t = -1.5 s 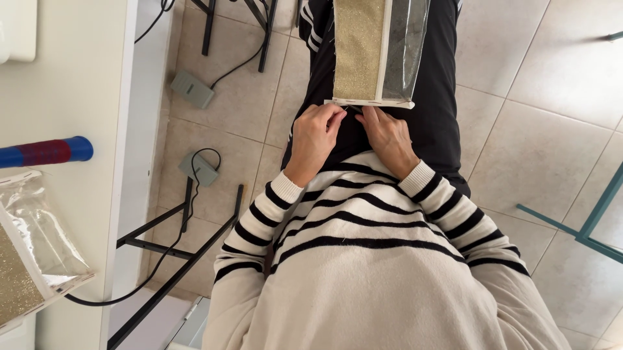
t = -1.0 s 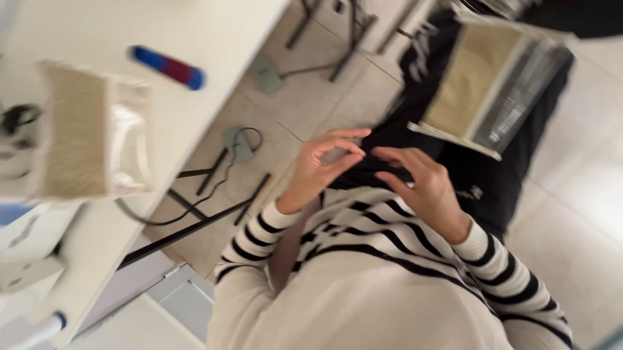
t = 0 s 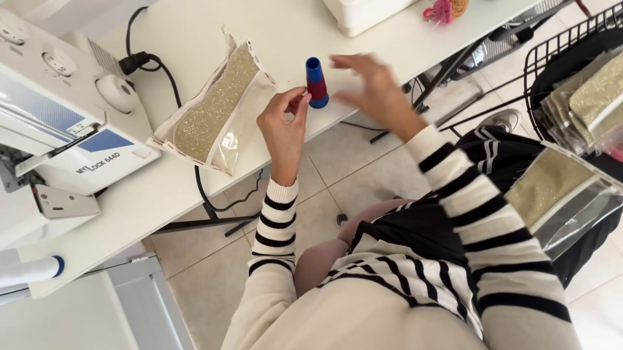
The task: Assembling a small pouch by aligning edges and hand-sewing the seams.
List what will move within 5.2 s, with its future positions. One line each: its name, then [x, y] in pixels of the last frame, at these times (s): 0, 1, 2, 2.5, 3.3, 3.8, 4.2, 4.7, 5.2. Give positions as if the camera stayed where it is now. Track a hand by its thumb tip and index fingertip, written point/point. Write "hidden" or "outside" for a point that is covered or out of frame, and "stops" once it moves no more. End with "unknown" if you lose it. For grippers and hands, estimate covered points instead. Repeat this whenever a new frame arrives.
blue cone of red thread: [316, 84] [398, 51] [325, 72] stops
blue thread snips: hidden [499, 277] hidden hidden [383, 172] [321, 122] [293, 121] [290, 113] [290, 113]
sewing needle: hidden hidden hidden [371, 55] [371, 55] [371, 55] [371, 55] [367, 66] [363, 77]
left hand: [308, 96]/[306, 91] [290, 252]/[287, 253] [350, 160]/[333, 120] [345, 149]/[344, 126] [312, 116]/[306, 108] [297, 121]/[300, 117] [298, 139]/[298, 139] [310, 144]/[314, 147] [318, 146]/[320, 148]
right hand: [335, 95]/[335, 58] [430, 28]/[372, 37] [321, 97]/[325, 74] [436, 222]/[434, 211] [386, 170]/[373, 169] [320, 113]/[321, 136] [292, 128]/[286, 110] [359, 74]/[346, 52] [360, 93]/[358, 84]

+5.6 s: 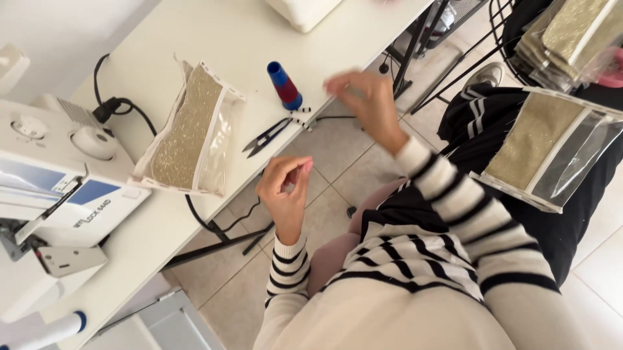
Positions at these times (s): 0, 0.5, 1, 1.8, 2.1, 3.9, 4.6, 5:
sewing needle: [327, 87] [465, 206] [524, 234] [520, 236] [539, 234] hidden [550, 229] [557, 222]
length of red thread: hidden [462, 204] [515, 231] [511, 233] [514, 228] [576, 248] [517, 223] [534, 216]
left hand: [310, 159]/[312, 157] [454, 200]/[458, 195] [514, 230]/[516, 227] [509, 231]/[513, 227] [512, 228]/[514, 222] [474, 161]/[470, 156] [511, 208]/[523, 200] [524, 218]/[543, 211]
right hand: [330, 94]/[327, 93] [454, 211]/[462, 205] [499, 236]/[510, 235] [496, 235]/[508, 235] [515, 230]/[526, 233] unknown

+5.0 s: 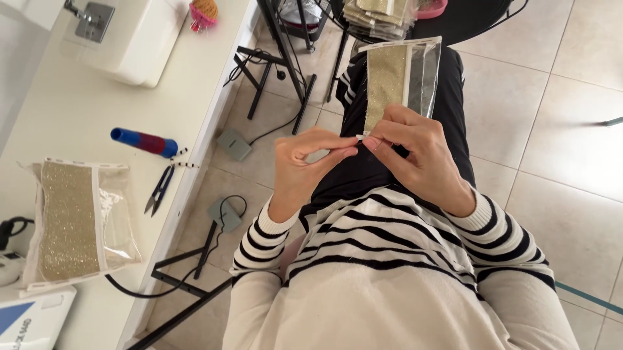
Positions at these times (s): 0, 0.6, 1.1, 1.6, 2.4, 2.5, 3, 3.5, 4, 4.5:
gold glitter and clear vinyl pouch: [402, 83] [402, 83] [402, 83] [402, 83] [402, 83] [402, 83] [413, 95] [410, 97] stops
sewing needle: [363, 140] [378, 142] [378, 178] [378, 204] [421, 195] [429, 195] hidden hidden hidden hidden
length of red thread: [359, 144] [377, 155] [368, 163] [378, 201] [404, 196] [409, 196] hidden hidden hidden hidden
left hand: [356, 150]/[357, 137] [367, 164]/[373, 159] [363, 156]/[367, 157] [378, 189]/[373, 205] [388, 199]/[377, 205] [390, 198]/[383, 201] [372, 142]/[364, 128] [378, 143]/[363, 128] [378, 147]/[377, 146] [384, 145]/[383, 142]
right hand: [368, 140]/[371, 154] [380, 136]/[380, 152] [364, 177]/[367, 188] [379, 208]/[380, 216] [421, 192]/[425, 208] [429, 192]/[434, 206] [398, 158]/[392, 149] [389, 144]/[395, 154] [386, 147]/[394, 158] [389, 145]/[388, 148]

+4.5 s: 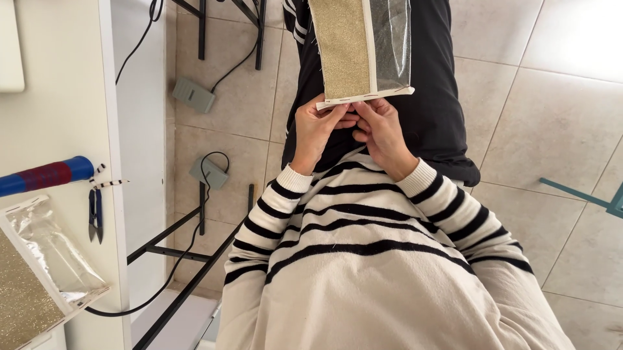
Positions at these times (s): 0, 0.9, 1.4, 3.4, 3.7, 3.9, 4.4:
gold glitter and clear vinyl pouch: [363, 47] [364, 50] [364, 52] [385, 33] [399, 32] [394, 31] [392, 28]
sewing needle: hidden [362, 111] [363, 111] hidden hidden hidden [391, 81]
length of red thread: hidden hidden hidden hidden [507, 145] [412, 100] hidden
left hand: [350, 103]/[349, 98] [355, 109]/[350, 99] [357, 108]/[352, 101] [378, 83]/[371, 75] [384, 83]/[379, 75] [385, 85]/[379, 77] [375, 82]/[370, 87]
right hand: [357, 100]/[357, 102] [360, 109]/[366, 106] [366, 107]/[370, 104] unknown

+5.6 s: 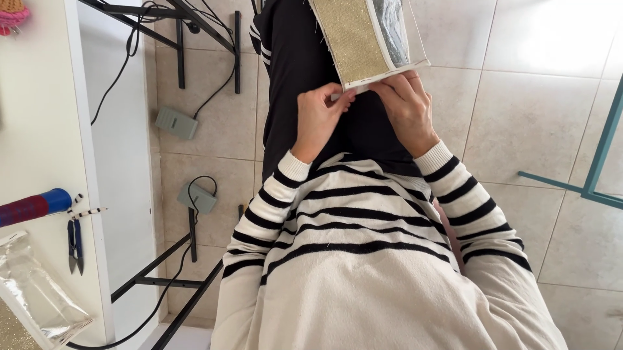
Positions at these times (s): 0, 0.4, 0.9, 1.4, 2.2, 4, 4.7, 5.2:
sewing needle: [369, 87] hidden hidden hidden hidden hidden [361, 99] [362, 103]
left hand: [356, 91]/[354, 95] [353, 98]/[336, 90] [356, 92]/[338, 91] [359, 94]/[349, 83] [366, 99]/[354, 86] [359, 95]/[347, 82] [360, 105]/[353, 99] [360, 103]/[355, 100]

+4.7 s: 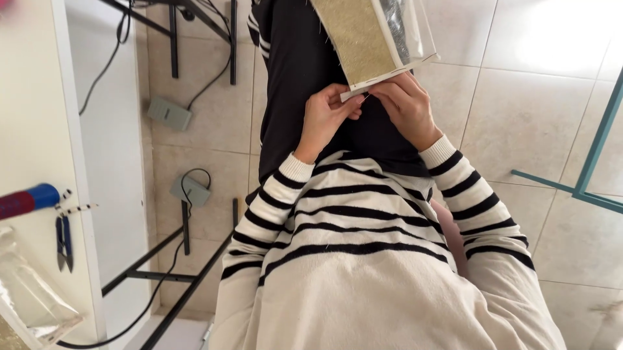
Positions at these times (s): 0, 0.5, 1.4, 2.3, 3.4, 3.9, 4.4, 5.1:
sewing needle: [367, 95] [368, 99] [371, 91] hidden [380, 91] [383, 94] [381, 94] [371, 107]
left hand: [365, 101]/[358, 94] [365, 98]/[360, 96] [359, 94]/[358, 98] [363, 92]/[362, 101] [361, 94]/[363, 97] [364, 94]/[371, 96] stops
right hand: [374, 91]/[370, 91] [377, 90]/[372, 92] [386, 83]/[377, 89] [373, 87]/[372, 90] [384, 82]/[378, 87] [386, 87]/[385, 90] [382, 87]/[384, 89] [377, 103]/[375, 100]

